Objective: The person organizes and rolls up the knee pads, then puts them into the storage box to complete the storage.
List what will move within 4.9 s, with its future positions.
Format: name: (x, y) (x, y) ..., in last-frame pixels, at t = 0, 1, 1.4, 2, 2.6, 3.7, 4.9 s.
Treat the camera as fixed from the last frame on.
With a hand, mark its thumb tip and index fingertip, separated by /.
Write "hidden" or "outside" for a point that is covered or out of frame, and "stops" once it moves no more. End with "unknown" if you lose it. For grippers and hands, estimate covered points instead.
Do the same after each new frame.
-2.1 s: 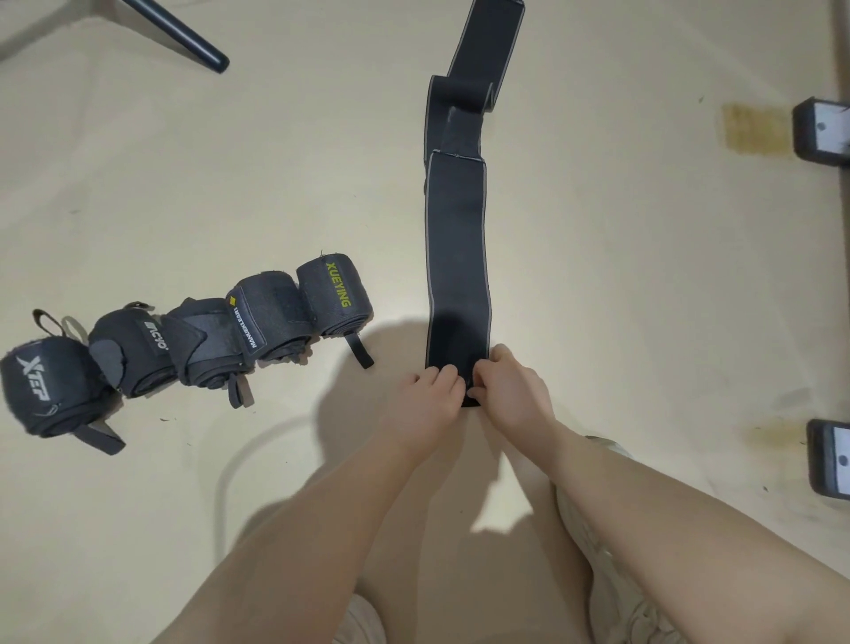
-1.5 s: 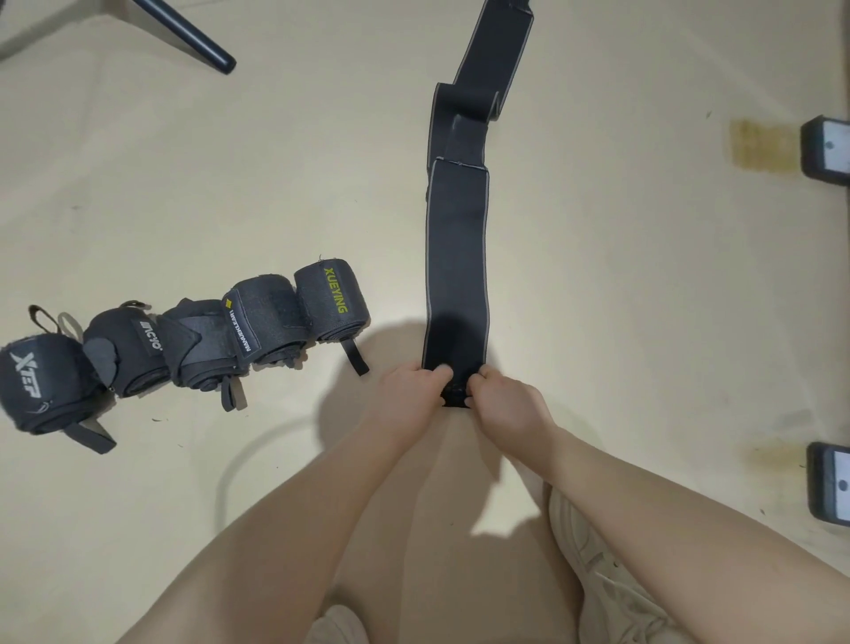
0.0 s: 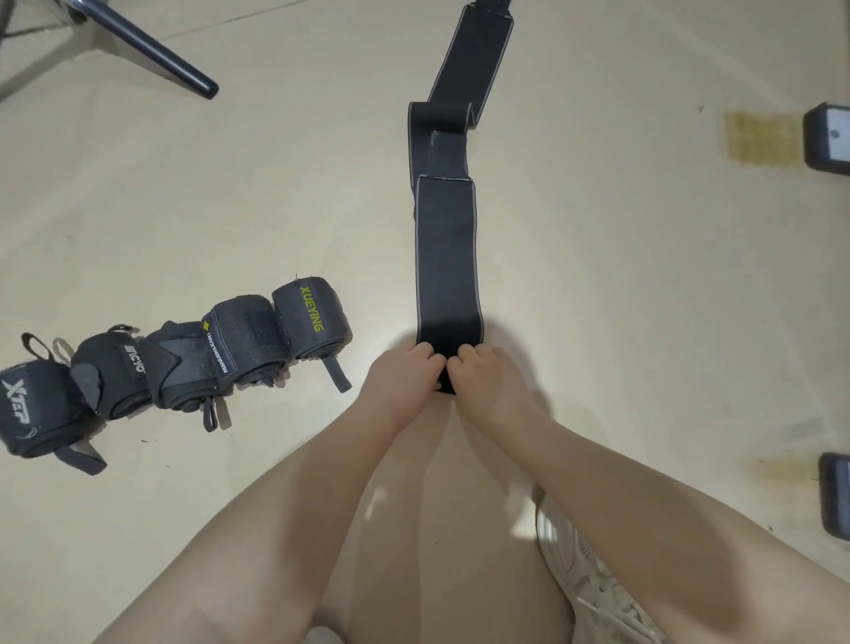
black wrap with grey edging: (446, 232) (443, 224) (445, 219) (442, 206) (437, 196) (434, 181) (430, 154)
left hand: (436, 365)/(433, 360) (433, 348)/(434, 345) (420, 363)/(422, 339) (415, 324)/(421, 311) (410, 298)/(412, 290) (403, 292)/(408, 279) (393, 230)/(406, 222)
right hand: (463, 405)/(463, 390) (458, 363)/(462, 355) (455, 343)/(462, 339) (447, 316)/(454, 308) (453, 305)/(450, 296) (436, 267)/(444, 257) (443, 251)/(444, 246)

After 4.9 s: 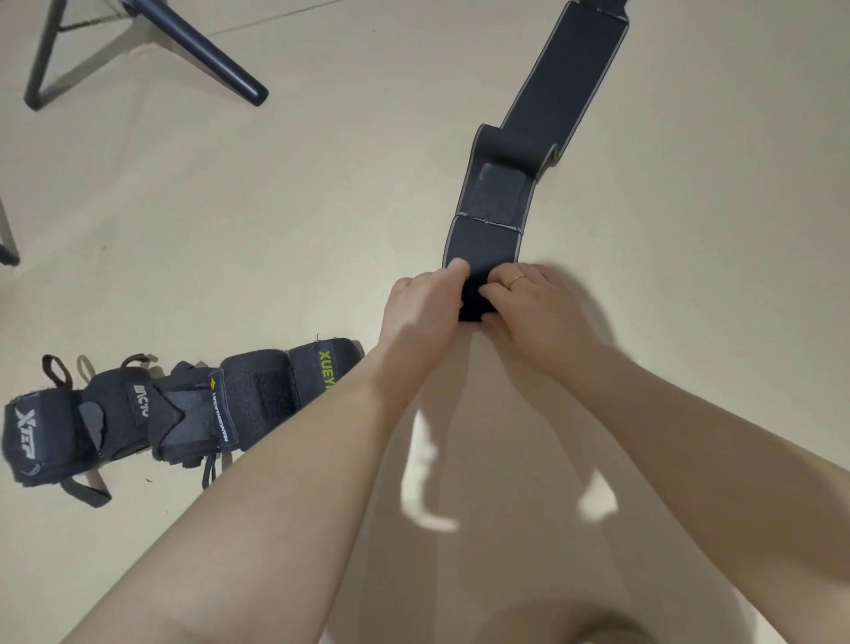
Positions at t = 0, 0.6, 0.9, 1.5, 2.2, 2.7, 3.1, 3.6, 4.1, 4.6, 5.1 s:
black wrap with grey edging: (495, 199) (499, 176) (502, 166) (507, 241) (506, 297) (505, 298) (506, 296) (505, 288) (501, 321) (392, 424) hidden
left hand: (437, 287)/(455, 277) (454, 254)/(464, 244) (461, 234)/(468, 213) (470, 348)/(478, 342) (487, 456)/(475, 438) (483, 426)/(489, 411) (495, 436)/(486, 419) (479, 378)/(473, 385) (470, 367)/(491, 383) (382, 310)/(408, 319) unknown
right hand: (494, 315)/(497, 306) (486, 254)/(495, 261) (484, 244)/(498, 228) (486, 375)/(503, 353) (519, 451)/(510, 449) (530, 523)/(524, 440) (511, 446)/(518, 429) (504, 402)/(507, 402) (495, 383)/(500, 382) (380, 426)/(382, 437) unknown

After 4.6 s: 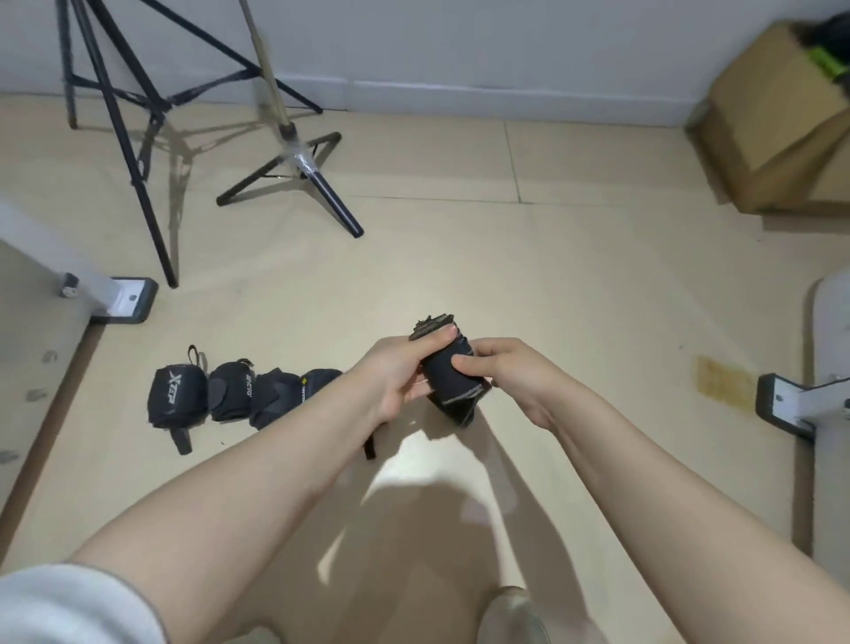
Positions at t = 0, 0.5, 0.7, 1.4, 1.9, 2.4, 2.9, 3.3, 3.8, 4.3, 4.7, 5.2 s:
black wrap with grey edging: (449, 368) (342, 219) (344, 258) (368, 259) (359, 284) (351, 276) (355, 295) (370, 284) (355, 285) (343, 278) (321, 263) (368, 300)
left hand: (457, 331)/(457, 340) (358, 250)/(360, 213) (367, 256)/(364, 237) (342, 260)/(370, 249) (357, 302)/(352, 246) (364, 299)/(359, 236) (370, 307)/(364, 257) (378, 317)/(375, 257) (357, 311)/(360, 252) (354, 280)/(364, 272) (347, 272)/(356, 265) (373, 296)/(380, 285)
right hand: (449, 363)/(445, 371) (382, 254)/(402, 192) (383, 275)/(396, 243) (410, 295)/(410, 239) (413, 284)/(416, 256) (396, 292)/(408, 253) (397, 296)/(411, 261) (402, 290)/(406, 250) (400, 279)/(397, 257) (395, 307)/(399, 236) (367, 308)/(373, 311) (392, 309)/(424, 246)

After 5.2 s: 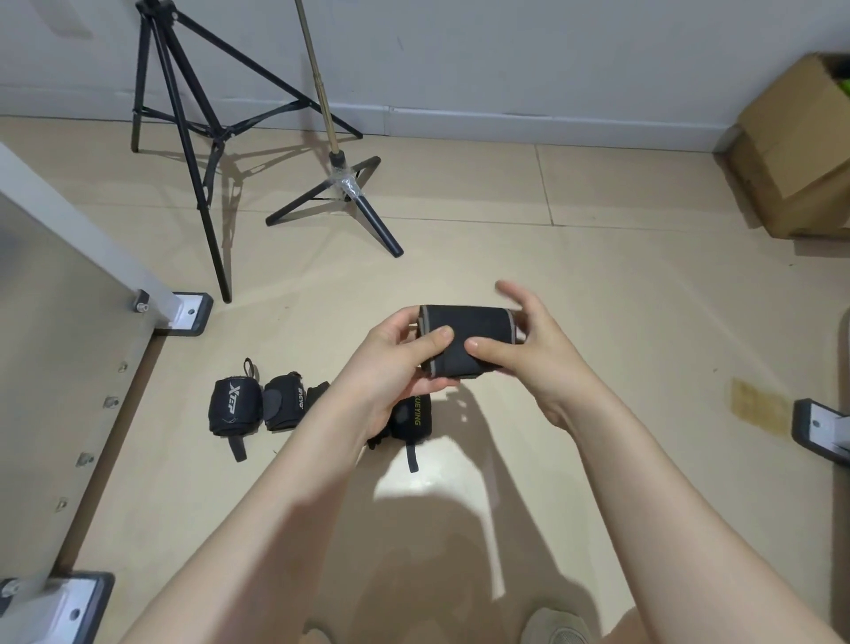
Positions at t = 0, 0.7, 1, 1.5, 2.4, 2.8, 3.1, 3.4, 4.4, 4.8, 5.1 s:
black wrap with grey edging: (466, 339) (445, 384) (461, 421) (450, 412) (450, 412) hidden hidden hidden hidden hidden hidden
dark rolled wrap with pointed tab: (316, 396) (316, 396) (316, 396) (316, 396) (332, 397) (376, 309) hidden hidden hidden hidden hidden
black rolled wrap with yellow diamond logo: (379, 422) (379, 422) (379, 422) (297, 389) (329, 370) (482, 221) hidden hidden hidden hidden hidden
left hand: (450, 328)/(455, 317) (438, 386)/(434, 348) (357, 408)/(361, 397) (290, 393)/(269, 385) (344, 418)/(313, 393) (400, 351)/(375, 315) unknown
right hand: (466, 339)/(492, 281) (434, 400)/(448, 379) (449, 418)/(467, 407) (364, 413)/(380, 390) (388, 402)/(414, 375) (466, 394)/(482, 393) outside unknown

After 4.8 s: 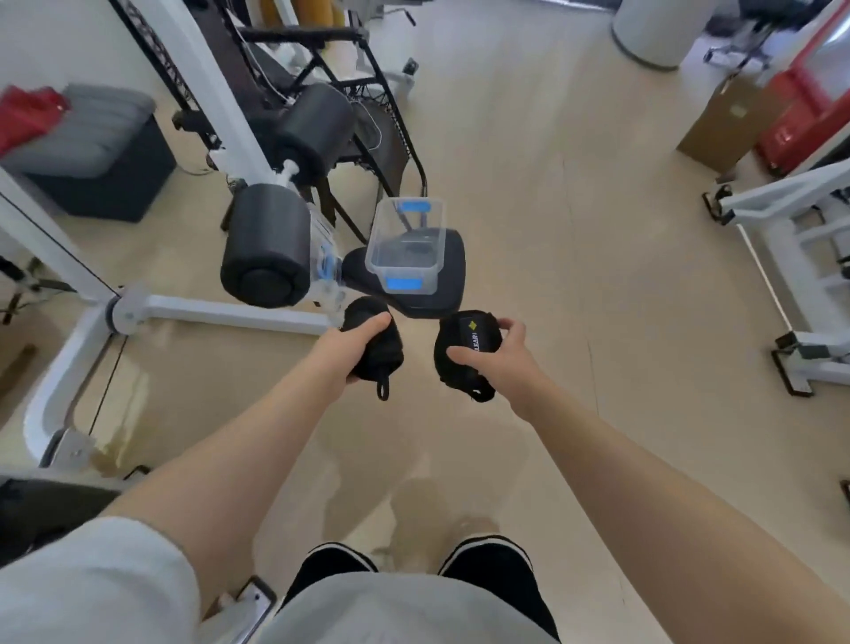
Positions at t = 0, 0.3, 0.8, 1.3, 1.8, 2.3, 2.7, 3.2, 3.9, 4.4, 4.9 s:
dark rolled wrap with pointed tab: (373, 339) (389, 239) (388, 232) (390, 255) (390, 255) (386, 260) (390, 265) (394, 267) hidden hidden hidden
black rolled wrap with yellow diamond logo: (467, 352) (470, 218) (420, 219) (419, 242) (419, 255) (411, 259) stops
left hand: (389, 312)/(371, 329) (411, 230)/(374, 240) (400, 238)/(369, 228) (392, 262)/(347, 255) (389, 259)/(360, 255) (389, 262)/(356, 258) (386, 265)/(376, 269) (386, 265)/(377, 268) (353, 391)/(325, 392) outside outside
right hand: (450, 347)/(492, 323) (455, 231)/(479, 207) (433, 233)/(402, 219) (414, 247)/(396, 240) (406, 259)/(403, 247) (390, 269)/(382, 255) (396, 259)/(393, 252) (398, 260)/(404, 256) (377, 324)/(357, 330) outside outside

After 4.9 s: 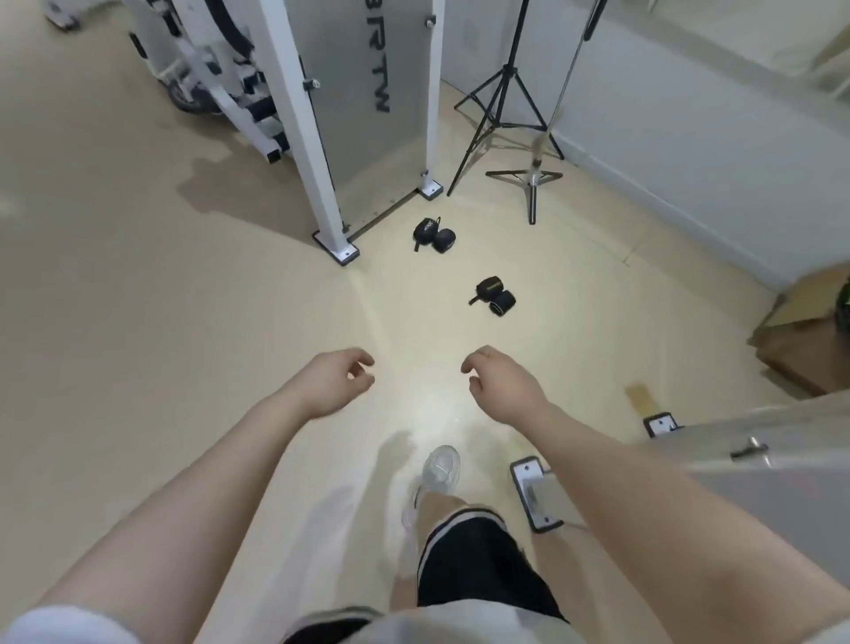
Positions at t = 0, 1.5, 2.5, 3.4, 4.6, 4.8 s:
black XTEP rolled wrap: (425, 231) (429, 228) (562, 144) outside outside outside
black rolled wrap with round grey tab: (444, 240) (444, 241) (572, 186) outside outside outside
left hand: (369, 368)/(373, 358) (433, 232)/(423, 229) (561, 135)/(574, 143) outside outside outside
right hand: (478, 371)/(464, 361) (437, 234)/(451, 244) (573, 166)/(593, 185) outside outside outside

